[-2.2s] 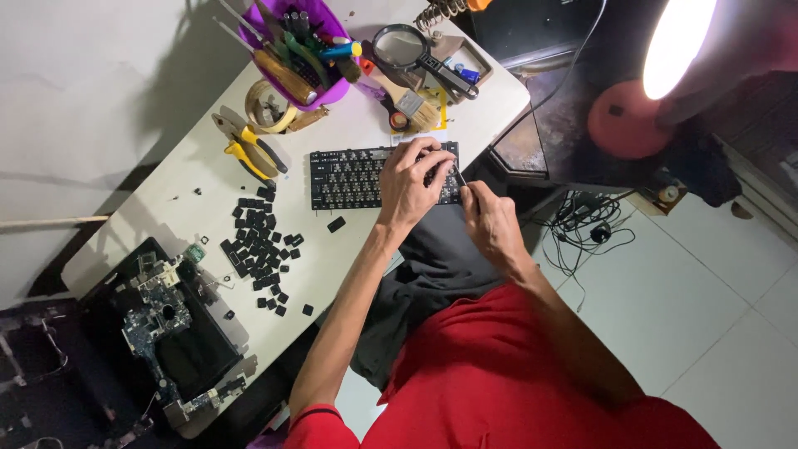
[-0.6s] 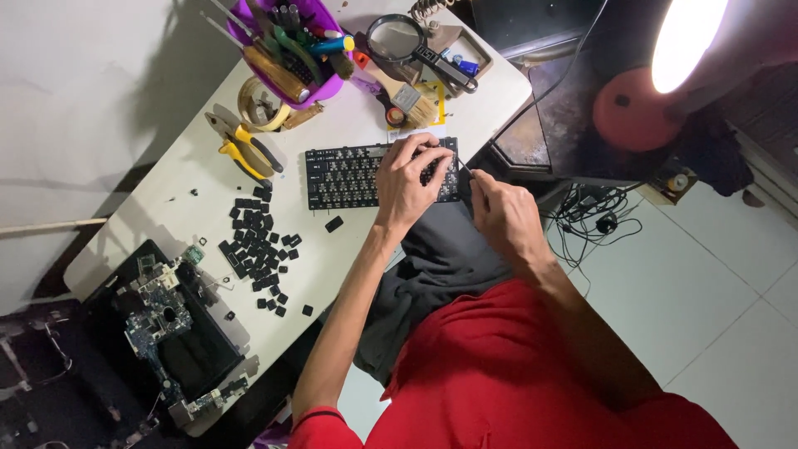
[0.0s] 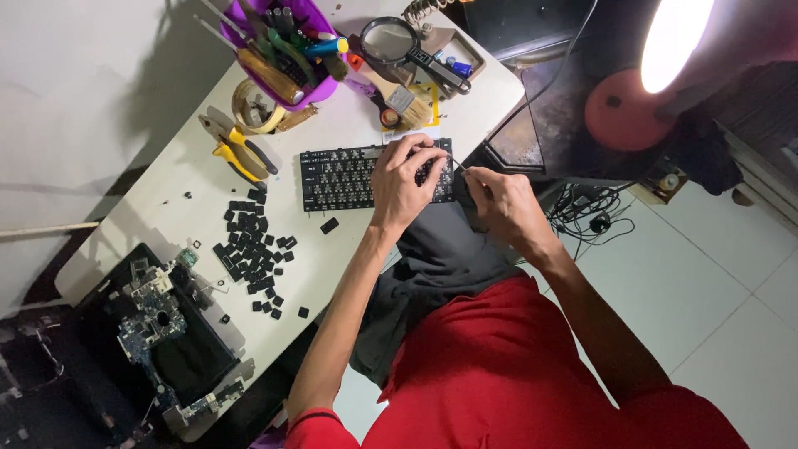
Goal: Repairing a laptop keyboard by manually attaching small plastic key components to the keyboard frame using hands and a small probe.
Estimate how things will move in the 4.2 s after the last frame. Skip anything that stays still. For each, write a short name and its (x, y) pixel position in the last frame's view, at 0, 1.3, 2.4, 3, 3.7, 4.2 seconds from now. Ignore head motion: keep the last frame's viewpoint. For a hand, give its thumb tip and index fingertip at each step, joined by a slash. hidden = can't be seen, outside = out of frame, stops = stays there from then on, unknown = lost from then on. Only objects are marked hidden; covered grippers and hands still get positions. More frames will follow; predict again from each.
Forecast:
small orange-handled screwdriver: (468, 172) (482, 166) (479, 147) (475, 150) (479, 157) (476, 160)
right hand: (468, 182)/(462, 179) (483, 174)/(480, 159) (486, 149)/(486, 147) (482, 149)/(475, 151) (481, 158)/(484, 163) (478, 164)/(483, 168)

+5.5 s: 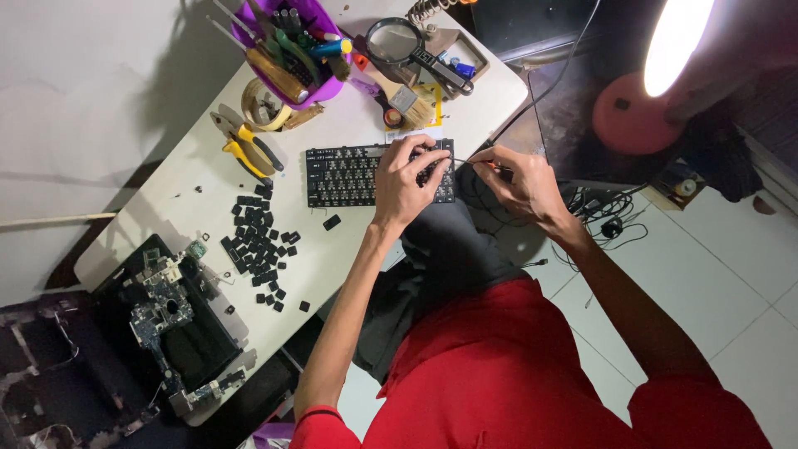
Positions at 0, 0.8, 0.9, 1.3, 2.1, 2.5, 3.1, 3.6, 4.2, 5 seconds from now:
small orange-handled screwdriver: (480, 165) (480, 164) (481, 164) (480, 166) (482, 169) (475, 169) (475, 169) (488, 151) (506, 141) (518, 125)
tiny white plastic key clip: hidden hidden hidden hidden hidden (451, 174) (449, 173) (459, 159) (479, 148) (484, 127)
left hand: (448, 160)/(445, 156) (448, 157)/(446, 156) (448, 157)/(446, 158) (449, 154)/(445, 159) (443, 161)/(445, 160) (448, 158)/(446, 161) (446, 156)/(444, 158) (454, 154)/(455, 154) (475, 149)/(478, 146) (481, 126)/(480, 128)
right hand: (474, 169)/(471, 160) (475, 169)/(472, 157) (475, 169)/(471, 157) (473, 171)/(468, 159) (482, 175)/(481, 168) (458, 178)/(461, 175) (452, 179)/(458, 176) (470, 155)/(469, 169) (482, 149)/(492, 157) (490, 129)/(487, 130)

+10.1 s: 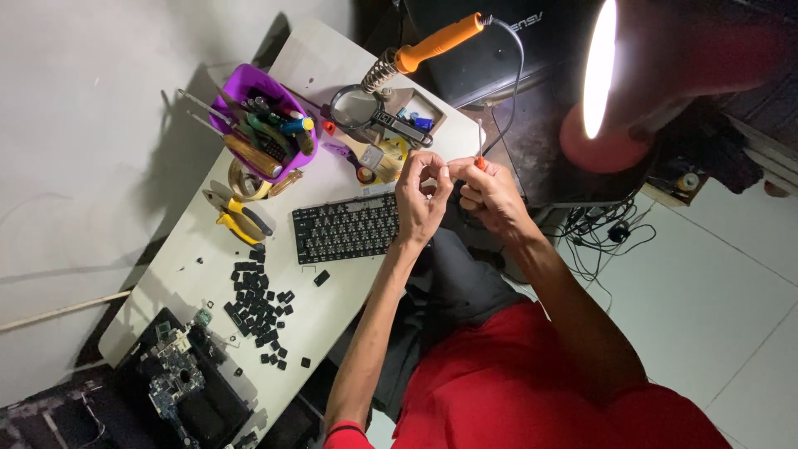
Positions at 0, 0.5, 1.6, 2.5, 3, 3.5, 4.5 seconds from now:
small orange-handled screwdriver: (480, 158) (484, 157) (478, 152) (475, 151) (475, 148) (474, 149) (452, 162)
tiny white plastic key clip: (446, 166) (447, 166) (447, 165) (441, 157) (442, 159) (439, 157) (428, 183)
left hand: (443, 169)/(441, 171) (443, 171)/(442, 172) (439, 167)/(440, 166) (436, 156)/(439, 161) (439, 160)/(439, 163) (436, 158)/(438, 162) (425, 187)/(430, 195)
right hand: (453, 172)/(450, 167) (452, 170)/(449, 166) (458, 164)/(461, 171) (447, 159)/(446, 159) (450, 159)/(448, 159) (447, 159)/(447, 160) (431, 180)/(458, 187)

